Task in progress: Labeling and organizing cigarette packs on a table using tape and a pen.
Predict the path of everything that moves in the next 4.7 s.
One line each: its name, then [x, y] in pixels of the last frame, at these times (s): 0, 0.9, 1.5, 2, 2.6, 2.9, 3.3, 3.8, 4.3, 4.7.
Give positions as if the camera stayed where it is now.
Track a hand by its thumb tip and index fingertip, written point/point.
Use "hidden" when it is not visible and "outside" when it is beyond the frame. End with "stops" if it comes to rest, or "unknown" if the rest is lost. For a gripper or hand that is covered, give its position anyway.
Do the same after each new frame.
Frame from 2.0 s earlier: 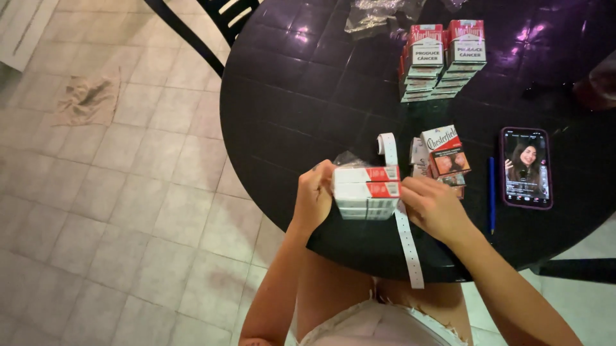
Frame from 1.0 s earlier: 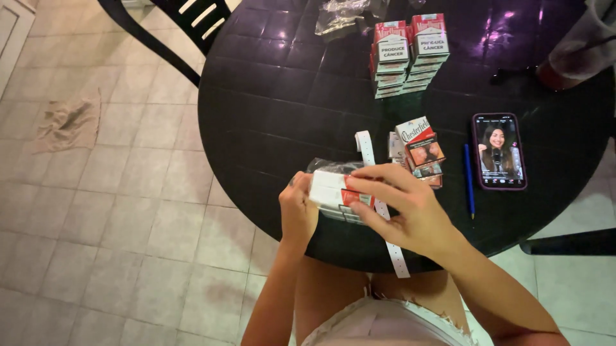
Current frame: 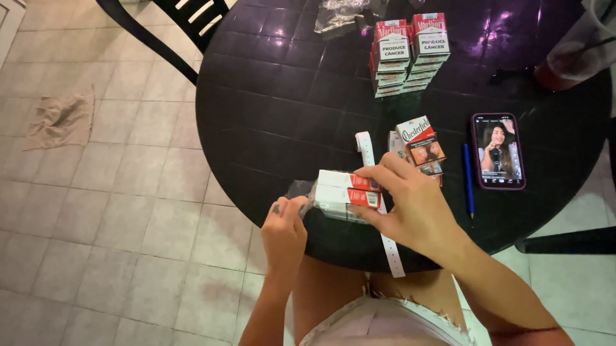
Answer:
clear plastic wrapper: [306, 194] [329, 185] [328, 185] [328, 184] [328, 186] [328, 185] [328, 185] [327, 184] [327, 171] [341, 167]
pair of Chesterfield packs: [346, 190] [427, 125] [431, 135] [424, 136] [445, 106] [442, 108] [440, 118] stops
pair of Chesterfield packs: [340, 210] [340, 210] [340, 210] [340, 210] [340, 210] [340, 210] [340, 210] [344, 199] [347, 190] [352, 191]
Chesterfield pack with orange picture: [421, 141] [421, 141] [410, 157] [406, 154] [414, 147] stops
left hand: [295, 203]/[305, 209] [289, 200]/[301, 190] [291, 198]/[301, 189] [293, 198]/[303, 194] [289, 199]/[300, 191] [291, 199]/[300, 191] [291, 199]/[301, 192] [292, 198]/[304, 198] [328, 188]/[319, 163] [349, 177]/[341, 173]
right hand: [357, 210]/[357, 178] [432, 138]/[434, 120] [409, 176]/[416, 154] [413, 165]/[419, 163] [432, 123]/[439, 122] [439, 125]/[439, 127] [442, 135]/[443, 126] [364, 198]/[353, 201] [342, 227]/[348, 208] [357, 220]/[353, 213]

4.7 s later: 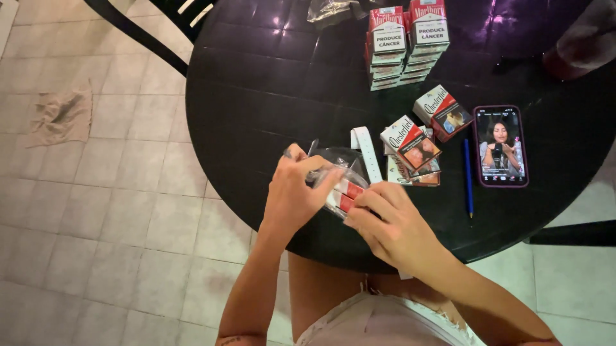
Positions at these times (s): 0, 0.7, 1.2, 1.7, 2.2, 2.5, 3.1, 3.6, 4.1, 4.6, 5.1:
clear plastic wrapper: [332, 168] [332, 169] [316, 198] [308, 194] [317, 184] stops
pair of Chesterfield packs: [342, 195] [342, 187] [316, 197] [325, 209] [475, 100] [455, 96] [455, 101] [451, 106] stops
Chesterfield cigarette pack: [335, 217] [335, 217] [335, 217] [335, 217] [335, 217] [335, 217] [335, 217] [335, 217] [335, 217] [315, 222] [316, 225]
left hand: [341, 178]/[332, 174] [319, 166]/[323, 178] [295, 177]/[296, 196] [304, 197]/[309, 201] [301, 197]/[303, 202] [301, 199]/[304, 203] [303, 201]/[303, 202] [303, 200]/[304, 203] stops
right hand: [347, 224]/[345, 216] [327, 226]/[333, 229] [314, 207]/[318, 188] [321, 223]/[322, 194] [452, 107]/[494, 88] [459, 106]/[466, 89] [452, 116]/[472, 90] [437, 131]/[463, 88] [393, 205]/[380, 194] [325, 217]/[319, 213] [319, 213]/[315, 209]

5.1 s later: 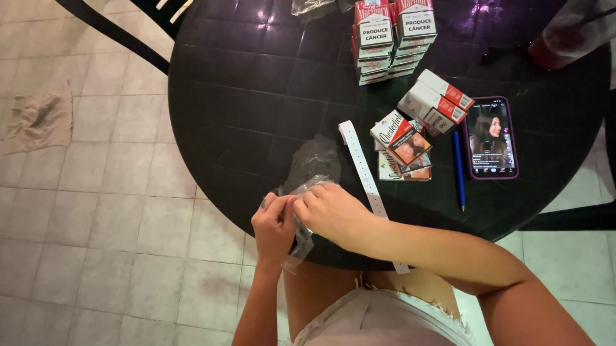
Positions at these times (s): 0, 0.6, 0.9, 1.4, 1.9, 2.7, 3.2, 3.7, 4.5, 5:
clear plastic wrapper: [306, 187] [301, 186] [295, 200] [263, 209] [153, 171] outside outside [311, 2] stops
Chesterfield cigarette pack: [309, 226] [310, 232] [330, 205] [347, 163] [347, 166] [323, 190] [321, 185] [318, 183] [296, 197] [292, 196]
Chesterfield cigarette pack: hidden [303, 218] [326, 185] [346, 141] [348, 147] [324, 174] [321, 170] [317, 167] [301, 185] [317, 172]
left hand: [292, 197]/[298, 202] [275, 191]/[283, 203] [271, 191]/[280, 207] [215, 214]/[226, 240] [103, 212]/[125, 235] outside outside [319, 94]/[319, 91] [314, 206]/[308, 176] [298, 201]/[290, 165]
right hand: [311, 213]/[308, 209] [316, 235]/[301, 208] [320, 215]/[319, 174] [346, 180]/[378, 135] [334, 187]/[339, 141] [326, 203]/[325, 163] [328, 198]/[325, 157] [322, 196]/[325, 161] [315, 213]/[312, 182] [320, 192]/[330, 161]

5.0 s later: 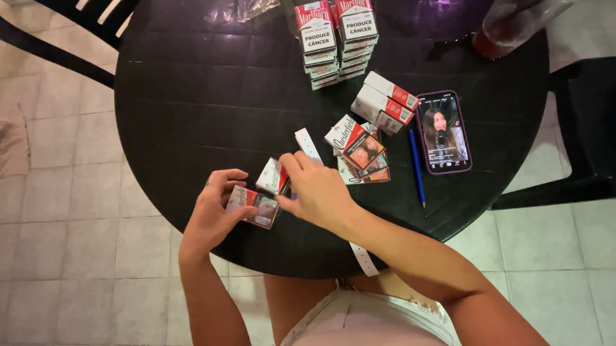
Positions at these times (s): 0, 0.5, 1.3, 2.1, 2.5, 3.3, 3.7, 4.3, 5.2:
Chesterfield cigarette pack: [253, 207] [264, 200] [265, 186] [250, 187] stops
Chesterfield cigarette pack: [276, 180] [284, 176] [277, 163] [269, 161] stops
white label tape strip: [311, 151] [311, 151] [311, 151] [344, 205] [352, 206] [346, 199] [346, 200] [340, 191] [336, 189]
blue pen: [418, 167] [418, 167] [418, 167] [418, 167] [418, 167] [418, 167] [413, 182] [409, 202] [404, 209]
left hand: [257, 212]/[245, 177] [273, 213]/[243, 163] [288, 183]/[241, 150] [346, 242]/[350, 209] [335, 221]/[327, 181] [367, 253]/[370, 224] [366, 253]/[369, 222] [371, 251]/[371, 218] [369, 247]/[367, 222]
right hand: [279, 201]/[285, 169] [293, 172]/[294, 157] [410, 210]/[413, 209] [362, 229]/[364, 201] [391, 237]/[397, 232] [409, 186]/[421, 189] [410, 197]/[417, 213] [364, 196]/[369, 195] [368, 200]/[366, 202]

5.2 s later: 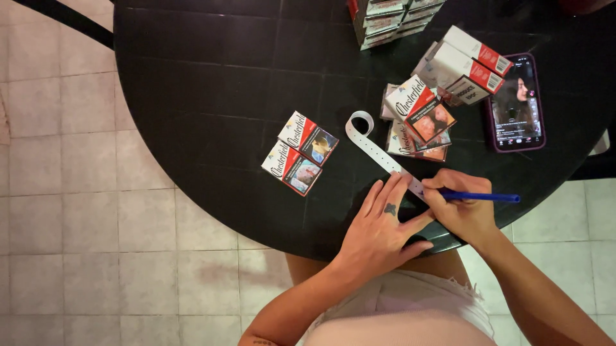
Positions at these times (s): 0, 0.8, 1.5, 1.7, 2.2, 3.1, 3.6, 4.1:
blue pen: [473, 196] [474, 196] [487, 197] [467, 198] [468, 205] [471, 204] stops
left hand: [436, 239]/[435, 211] [434, 240]/[437, 211] [431, 240]/[431, 201] [429, 237]/[426, 201] stops
right hand: [427, 185]/[425, 187] [431, 184]/[426, 184] [434, 176]/[435, 177] [416, 176]/[415, 175] [417, 186]/[418, 193] [425, 183]/[424, 191] [429, 183]/[423, 188] [426, 177]/[421, 181]

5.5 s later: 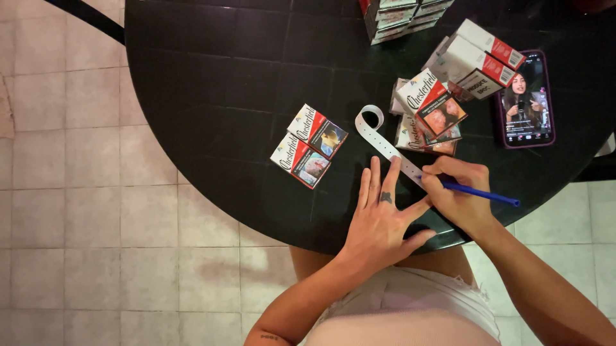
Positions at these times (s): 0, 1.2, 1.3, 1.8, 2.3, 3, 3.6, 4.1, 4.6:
blue pen: [472, 191] [464, 186] [463, 186] [464, 187] [457, 186] [459, 185] [459, 186] [469, 175] [451, 177]
left hand: [434, 229]/[435, 199] [428, 224]/[427, 191] [428, 223]/[426, 191] [428, 221]/[426, 192] [429, 222]/[424, 194] [428, 221]/[426, 192] [427, 222]/[426, 193] [420, 226]/[419, 188] [417, 222]/[412, 181]
right hand: [427, 171]/[424, 178] [417, 171]/[414, 174] [416, 172]/[414, 174] [413, 167]/[414, 168] [405, 168]/[407, 166] [408, 166]/[409, 165] [412, 165]/[413, 162] [418, 148]/[417, 142] [405, 163]/[405, 163]

